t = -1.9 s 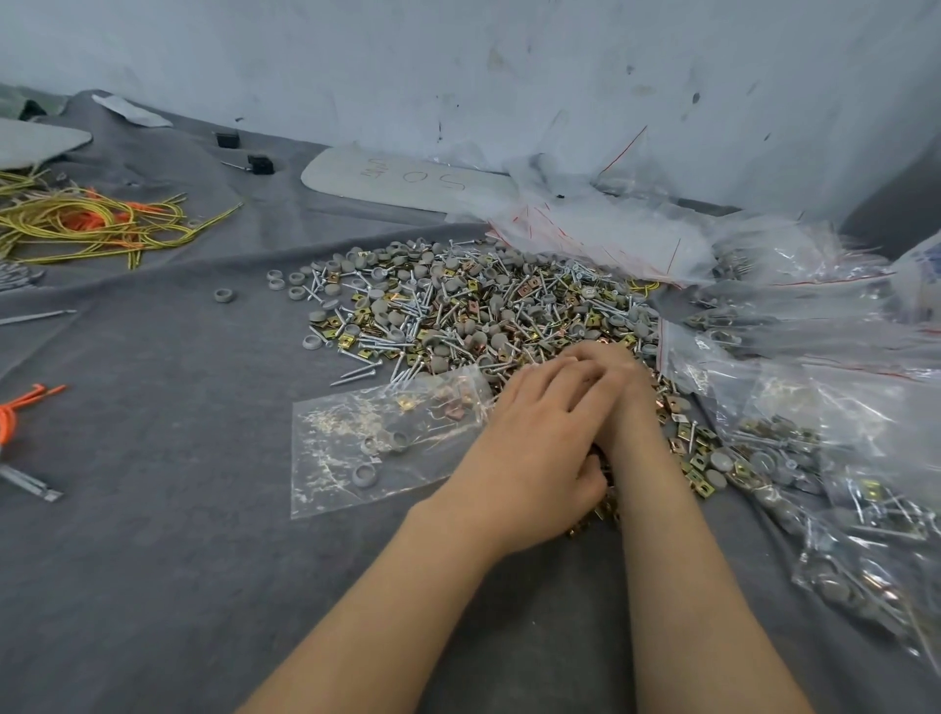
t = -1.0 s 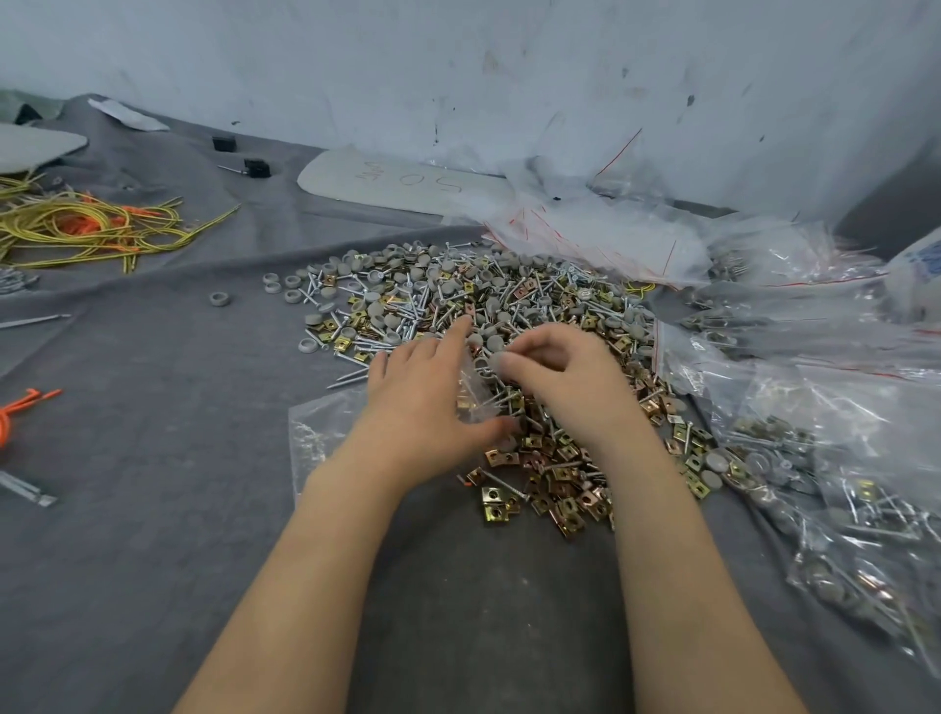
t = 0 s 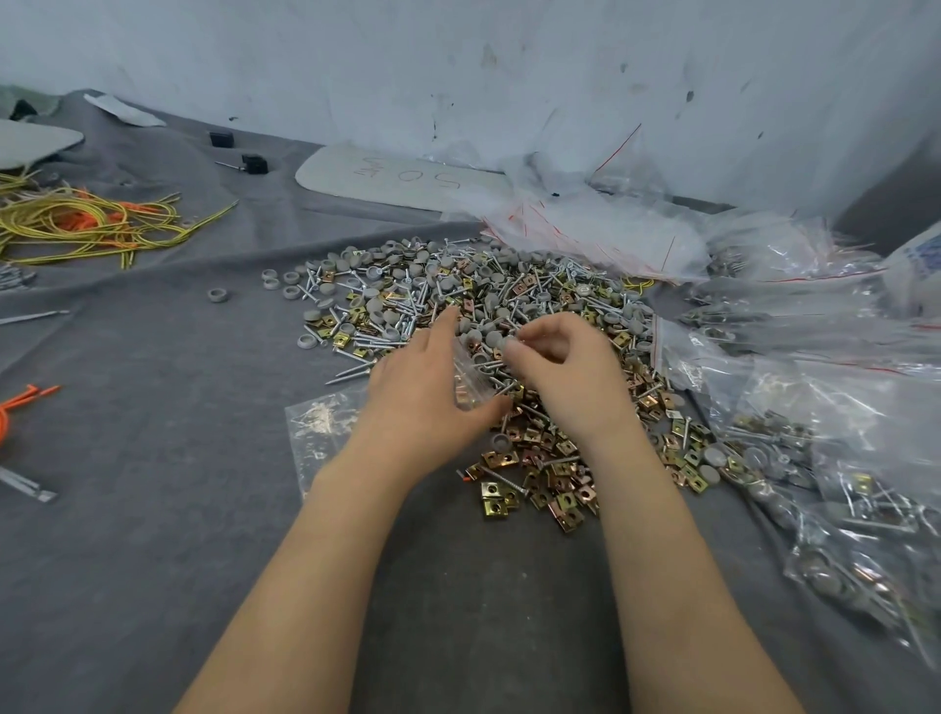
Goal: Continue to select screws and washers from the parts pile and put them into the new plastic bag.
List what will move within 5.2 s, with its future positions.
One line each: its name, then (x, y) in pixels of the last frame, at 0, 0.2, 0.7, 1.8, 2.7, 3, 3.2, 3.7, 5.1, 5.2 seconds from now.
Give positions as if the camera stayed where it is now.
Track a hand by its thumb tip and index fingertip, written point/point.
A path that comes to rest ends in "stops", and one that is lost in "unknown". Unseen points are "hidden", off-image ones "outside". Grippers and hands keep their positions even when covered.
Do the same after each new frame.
clear zip bag with parts: (375, 423) (375, 422) (388, 333) (371, 426) (373, 426) (373, 427) (373, 429) (375, 426) (362, 447) (360, 447)
brass square clip nut: hidden hidden hidden hidden hidden (514, 340) (492, 340) hidden hidden hidden
left hand: (516, 398)/(456, 295) (509, 388)/(454, 293) (447, 268)/(357, 216) (517, 394)/(459, 293) (515, 388)/(460, 288) (516, 390)/(463, 289) (510, 389)/(463, 290) (518, 391)/(463, 290) (504, 344)/(497, 279) (497, 344)/(487, 259)
right hand: (501, 341)/(509, 335) (505, 332)/(492, 329) (503, 385)/(515, 379) (529, 335)/(524, 348) (526, 360)/(527, 365) (517, 325)/(511, 337) (498, 330)/(482, 341) (532, 372)/(538, 371) (538, 310)/(532, 316) (495, 331)/(499, 331)

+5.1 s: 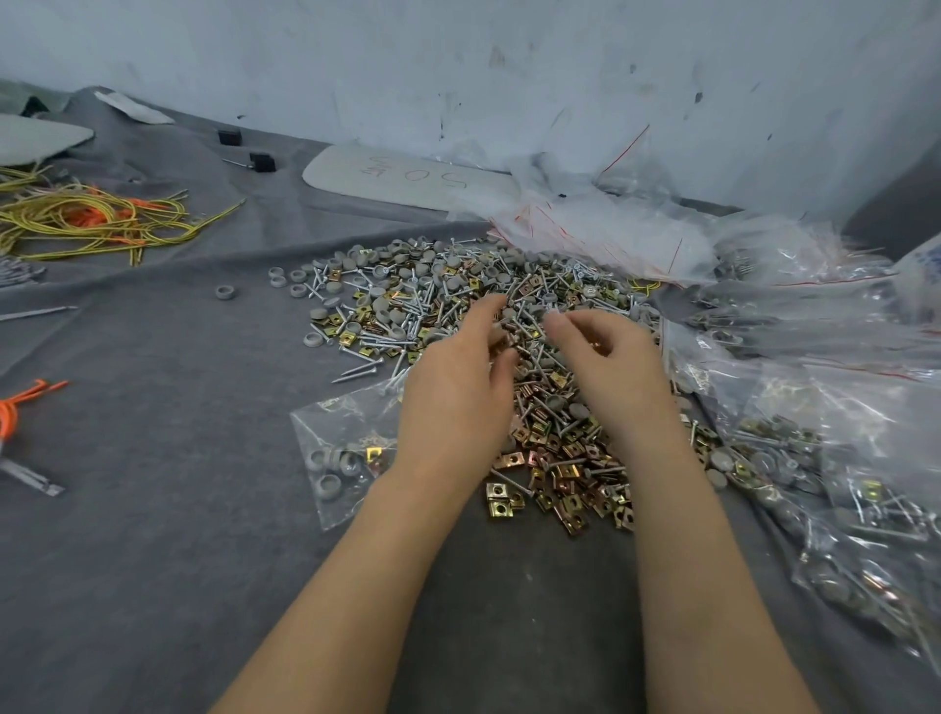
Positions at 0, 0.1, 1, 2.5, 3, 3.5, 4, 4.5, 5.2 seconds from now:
clear zip bag with parts: (368, 446) (366, 445) (385, 423) (385, 423) (383, 423) (383, 429) (383, 448) stops
brass square clip nut: hidden hidden hidden hidden (544, 332) (530, 334) (557, 353) (545, 355) (553, 353)
left hand: (510, 345)/(504, 279) (504, 344)/(495, 258) (517, 399)/(455, 297) (519, 398)/(459, 305) (519, 397)/(458, 304) (540, 427)/(473, 309) (563, 353)/(567, 340) (564, 375)/(536, 310) (572, 417)/(518, 323)
right hand: (545, 310)/(539, 317) (502, 331)/(506, 331) (502, 339)/(492, 352) (520, 351)/(525, 347) (541, 333)/(550, 330) (533, 336)/(513, 319) (555, 356)/(553, 346) (548, 354)/(541, 343) (557, 353)/(550, 342)

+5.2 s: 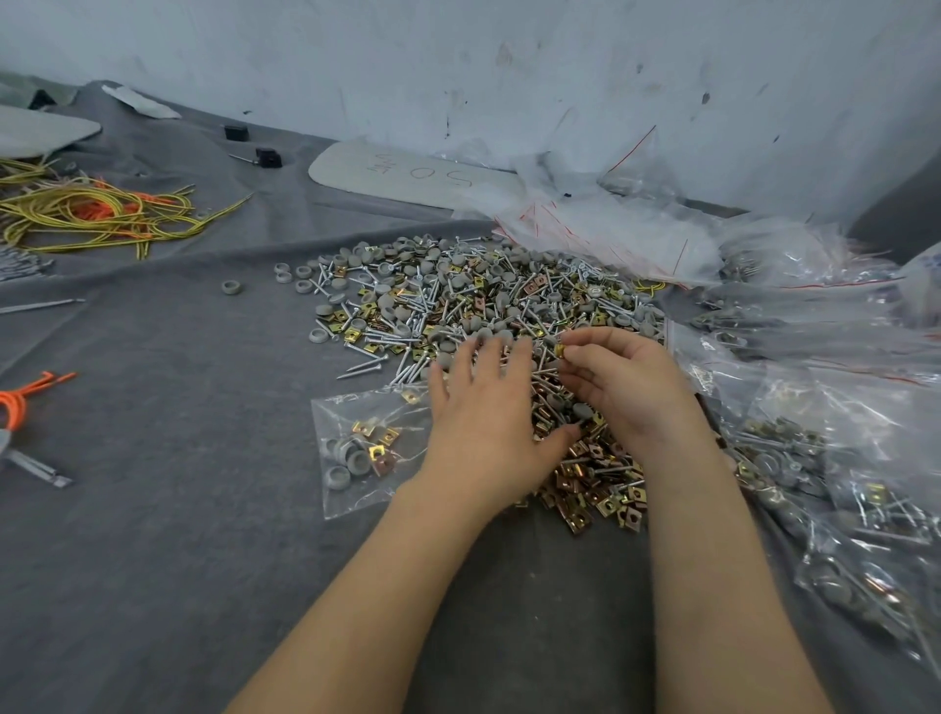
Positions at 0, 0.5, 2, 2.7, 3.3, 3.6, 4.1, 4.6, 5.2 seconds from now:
clear zip bag with parts: (385, 446) (389, 437) (390, 411) stops
left hand: (576, 416)/(524, 322) (540, 455)/(493, 322) (517, 375)/(456, 306) (526, 383)/(466, 308) (534, 388)/(471, 304) (527, 385)/(469, 304) (524, 375)/(458, 299) (525, 379)/(462, 304) (521, 374)/(469, 315)
right hand: (562, 352)/(556, 341) (554, 349)/(554, 341) (506, 415)/(506, 409) (541, 333)/(536, 339) (542, 335)/(548, 331) (530, 326)/(525, 326) (518, 402)/(527, 399) (551, 338)/(554, 341) (495, 406)/(519, 409)

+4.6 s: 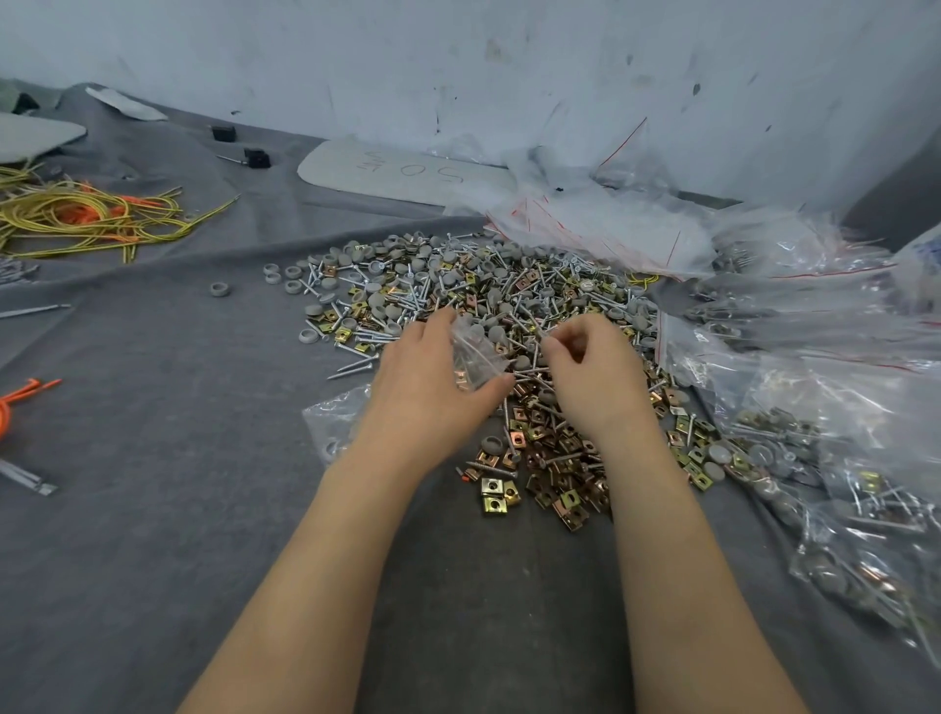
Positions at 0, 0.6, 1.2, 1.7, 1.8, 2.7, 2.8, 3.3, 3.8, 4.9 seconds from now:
left hand: (516, 375)/(452, 301) (512, 370)/(459, 312) (505, 377)/(468, 329) (511, 368)/(460, 320) (506, 366)/(458, 314) stops
right hand: (542, 333)/(545, 337) (488, 403)/(512, 406) (516, 307)/(492, 332) (492, 396)/(498, 370) (487, 388)/(497, 371) (525, 317)/(513, 329) (510, 357)/(502, 354) (519, 346)/(522, 342) (519, 340)/(508, 345) (497, 387)/(507, 361)

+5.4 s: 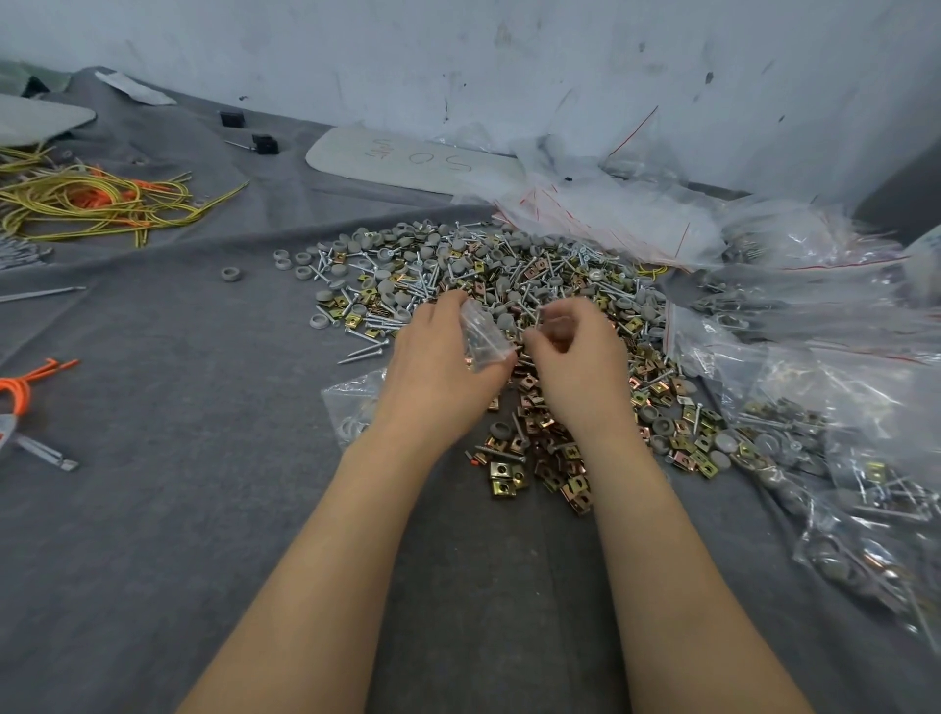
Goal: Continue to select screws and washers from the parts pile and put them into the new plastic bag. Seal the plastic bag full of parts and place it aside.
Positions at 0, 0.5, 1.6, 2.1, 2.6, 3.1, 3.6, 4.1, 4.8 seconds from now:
clear zip bag with parts: (400, 387) (397, 381) (559, 312) (565, 320) (560, 326) (528, 227) (774, 146) hidden hidden
left hand: (515, 351)/(469, 291) (501, 351)/(451, 257) (567, 220)/(568, 229) (564, 224)/(578, 231) (564, 222)/(573, 235) (509, 110)/(511, 126) (788, 132)/(742, 133) (748, 214)/(755, 244) (579, 195)/(585, 189)
right hand: (523, 323)/(531, 307) (462, 321)/(462, 354) (567, 232)/(577, 234) (581, 226)/(582, 234) (564, 220)/(572, 231) (719, 269)/(714, 266) (783, 169)/(787, 178) (819, 219)/(858, 184) (609, 218)/(603, 216)

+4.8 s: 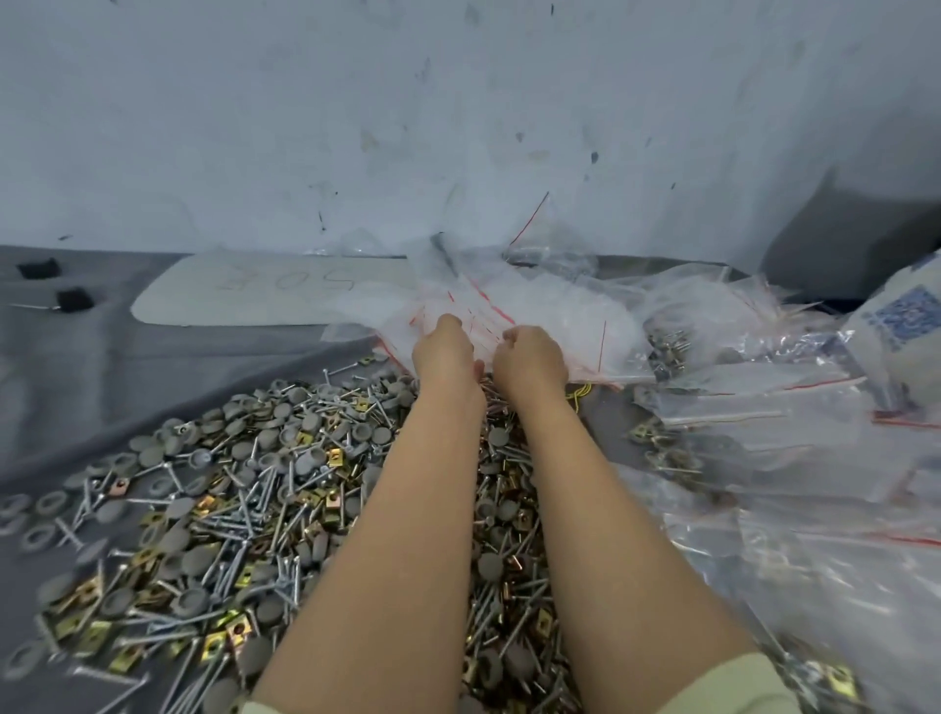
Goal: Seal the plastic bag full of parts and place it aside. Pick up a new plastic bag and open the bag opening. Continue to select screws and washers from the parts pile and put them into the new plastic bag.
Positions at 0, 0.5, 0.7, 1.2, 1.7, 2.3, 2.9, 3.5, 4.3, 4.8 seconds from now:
clear zip bag with parts: hidden hidden outside (21, 654) outside stops
clear zip bag with red strip: (478, 306) (416, 362) (401, 460) (421, 546) (253, 625) (302, 591) (194, 615) outside outside outside
left hand: (460, 331)/(464, 328) (414, 377)/(418, 396) (339, 538)/(321, 569) outside (233, 639)/(254, 637) (280, 644)/(279, 642) (170, 696)/(149, 651) outside/(223, 671) outside/(294, 590) outside/(297, 592)
right hand: (509, 343)/(503, 336) (438, 448)/(406, 444) (329, 566)/(332, 582) (437, 560)/(422, 576) (315, 613)/(296, 558) (251, 662)/(250, 616) (254, 649)/(267, 647) (408, 581)/(207, 616) (254, 656)/outside (494, 583)/(461, 555)

